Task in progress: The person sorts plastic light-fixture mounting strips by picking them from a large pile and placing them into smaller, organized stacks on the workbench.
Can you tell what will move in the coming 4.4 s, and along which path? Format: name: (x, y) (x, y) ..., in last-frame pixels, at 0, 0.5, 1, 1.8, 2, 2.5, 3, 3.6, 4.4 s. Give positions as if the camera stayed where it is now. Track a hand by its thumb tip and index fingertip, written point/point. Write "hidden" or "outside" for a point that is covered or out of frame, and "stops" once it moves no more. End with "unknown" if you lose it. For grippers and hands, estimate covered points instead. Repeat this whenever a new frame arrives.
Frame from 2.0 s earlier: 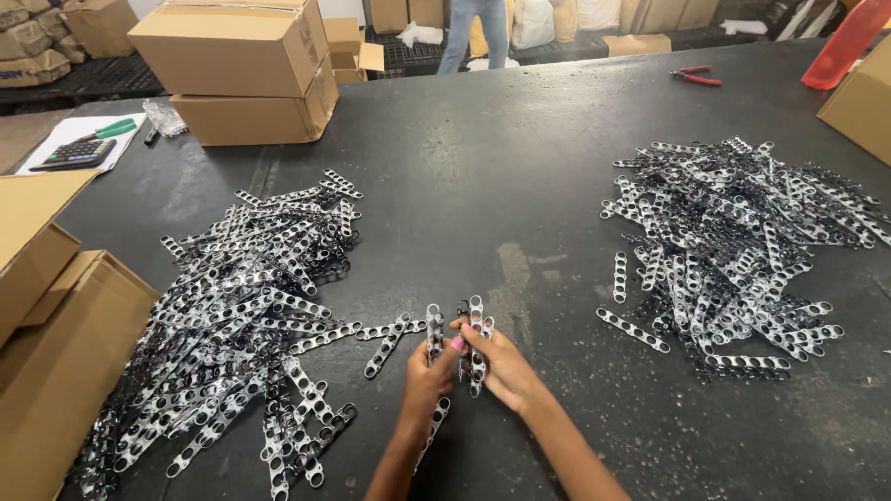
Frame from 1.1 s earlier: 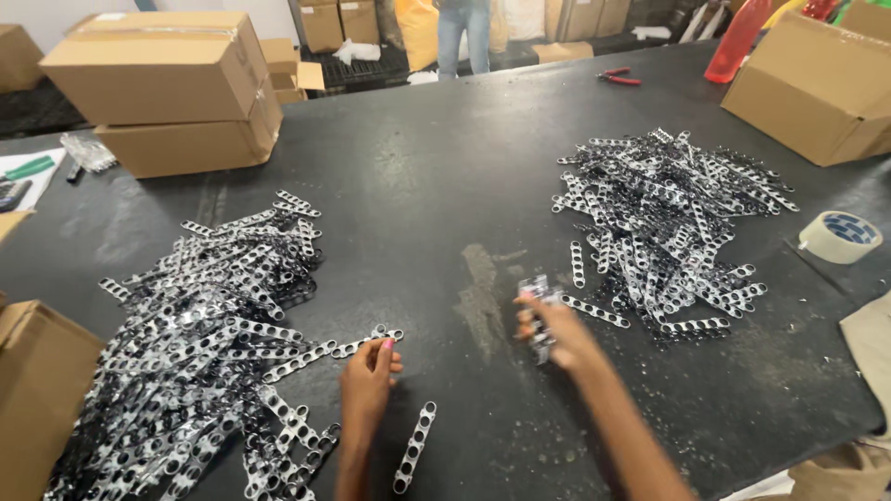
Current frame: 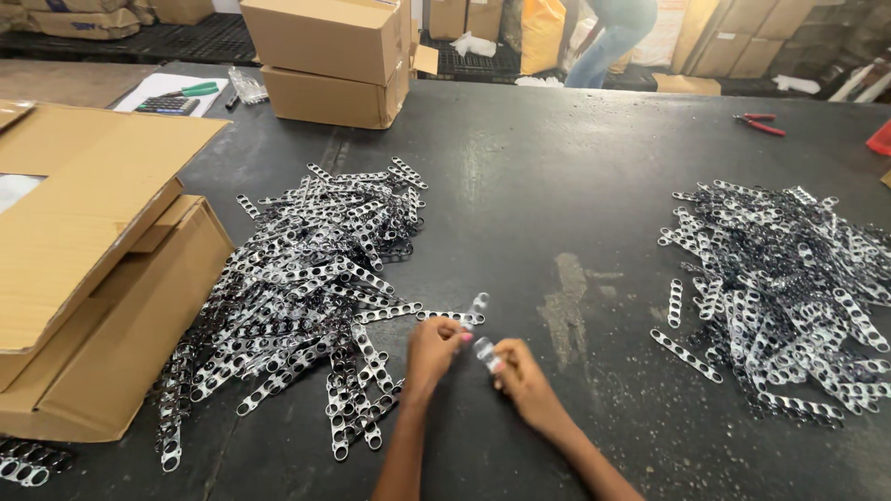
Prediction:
bunch of chrome mounting strips: (490, 359) (552, 351) (566, 351) (544, 342) (538, 348) (541, 357) (534, 362) (540, 361) (552, 347)
chrome mounting strip: (471, 317) (567, 346) (595, 342) (566, 332) hidden hidden hidden hidden hidden
chrome mounting strip: (450, 317) (450, 317) (472, 337) (507, 344) (522, 343) hidden hidden hidden hidden
chrome mounting strip: (388, 313) (388, 313) (388, 313) (388, 313) (388, 313) (388, 313) (388, 313) (411, 304) (549, 325)
left hand: (467, 336)/(459, 332) (514, 339)/(500, 329) (481, 342)/(474, 330) (515, 334)/(521, 325) (525, 341)/(525, 325) (427, 325)/(396, 313) (392, 335)/(373, 316) (417, 316)/(403, 302) (560, 297)/(557, 310)
right hand: (497, 366)/(494, 358) (551, 326)/(545, 344) (558, 320)/(561, 344) (551, 331)/(534, 314) (543, 334)/(525, 318) (543, 337)/(527, 328) (535, 342)/(519, 333) (540, 338)/(523, 330) (576, 316)/(554, 319)

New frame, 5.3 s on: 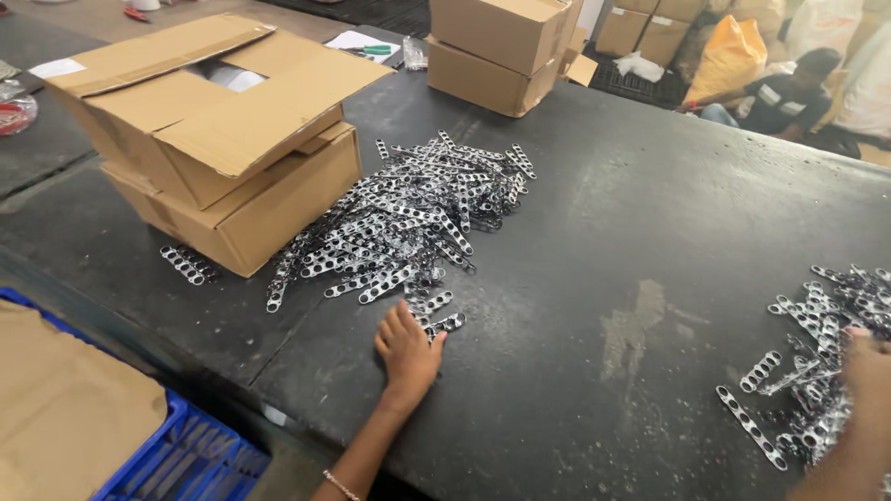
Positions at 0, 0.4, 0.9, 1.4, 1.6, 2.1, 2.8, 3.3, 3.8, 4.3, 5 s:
bunch of chrome mounting strips: (433, 315) (506, 326) (557, 350) (574, 336) (582, 320) (637, 340) (604, 357) (602, 354) (834, 407) (746, 382) hidden
dark mounting strip: hidden hidden hidden hidden hidden (563, 305) (556, 313) (550, 316) (550, 316) (552, 310) (165, 292)
left hand: (445, 336)/(399, 301) (511, 367)/(491, 331) (542, 333)/(538, 339) (564, 321)/(566, 330) (568, 318)/(573, 327) (579, 343)/(561, 337) (554, 338)/(551, 323) (588, 349)/(583, 348) (561, 334)/(540, 296) (548, 313)/(540, 310) (188, 299)/(152, 293)
right hand: (815, 333)/(836, 333) (520, 360)/(517, 323) (584, 342)/(582, 342) (614, 329)/(605, 330) (609, 327)/(591, 319) (629, 328)/(617, 340) (592, 355)/(597, 366) (602, 330)/(597, 338) (864, 397)/(862, 403) (792, 375)/(814, 374) (639, 329)/(661, 320)

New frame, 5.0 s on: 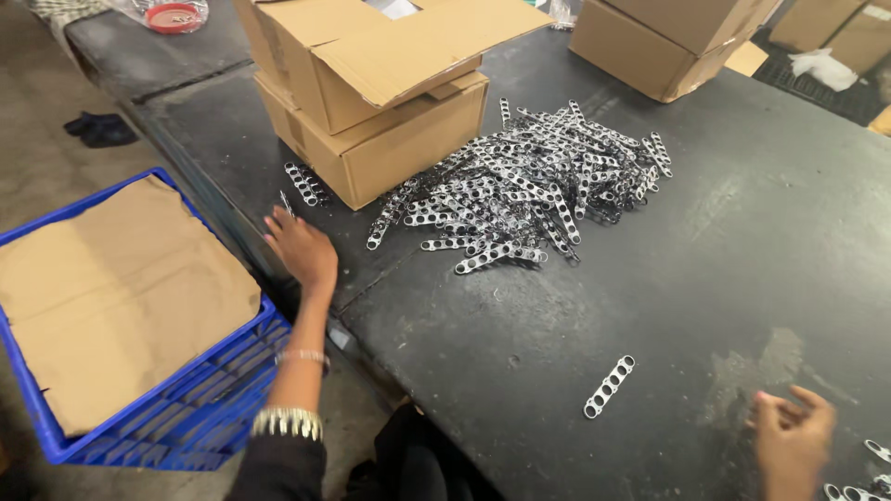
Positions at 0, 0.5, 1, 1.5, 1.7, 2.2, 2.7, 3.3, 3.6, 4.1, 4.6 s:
dark mounting strip: (287, 206) (304, 186) (304, 186) (304, 186) (304, 186) (304, 186) (304, 186) hidden hidden hidden hidden
chrome mounting strip: (608, 387) (619, 383) (565, 297) (547, 280) (547, 280) (547, 280) (547, 280) hidden hidden hidden hidden
large pile of mounting strips: (529, 184) (529, 184) (529, 184) (542, 202) (552, 202) (520, 209) (518, 229) stops
pile of mounting strips: (866, 480) (866, 480) (866, 480) (866, 480) (866, 480) (866, 480) (866, 480) outside outside outside outside
small heap of mounting strips: hidden hidden hidden hidden hidden hidden hidden (613, 309) (613, 309) (613, 309) (581, 307)
left hand: (305, 217)/(278, 204) (487, 219)/(466, 186) (561, 233)/(567, 228) (578, 243)/(582, 238) (576, 243)/(582, 235) (528, 196)/(516, 168) (531, 202)/(524, 187) (490, 197)/(494, 195) (487, 204)/(493, 199) (505, 191)/(508, 186) (518, 188)/(523, 184)
right hand: (761, 395)/(794, 394) (604, 397)/(598, 361) (568, 306)/(570, 287) (661, 117)/(671, 129) (629, 127)/(644, 133) (608, 173)/(621, 168) (627, 252)/(647, 247) outside outside (871, 419)/outside (577, 327)/(600, 300)

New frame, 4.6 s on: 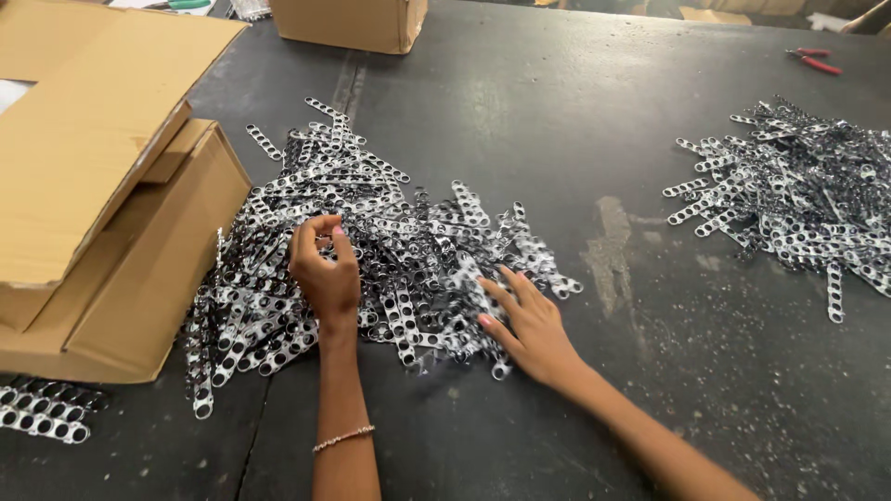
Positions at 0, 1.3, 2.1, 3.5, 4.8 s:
small heap of mounting strips: (480, 309) (572, 390) stops
bunch of chrome mounting strips: hidden (628, 310) (588, 430) (626, 436) (468, 457)
dark mounting strip: hidden (551, 473) hidden (557, 433) (465, 460)
left hand: (336, 230)/(338, 223) outside (497, 450)/(494, 446) (548, 420)/(555, 397) (464, 429)/(462, 416)
right hand: (485, 323)/(484, 282) (628, 326)/(643, 306) (591, 452)/(588, 438) (642, 393)/(583, 405) (513, 422)/(517, 395)

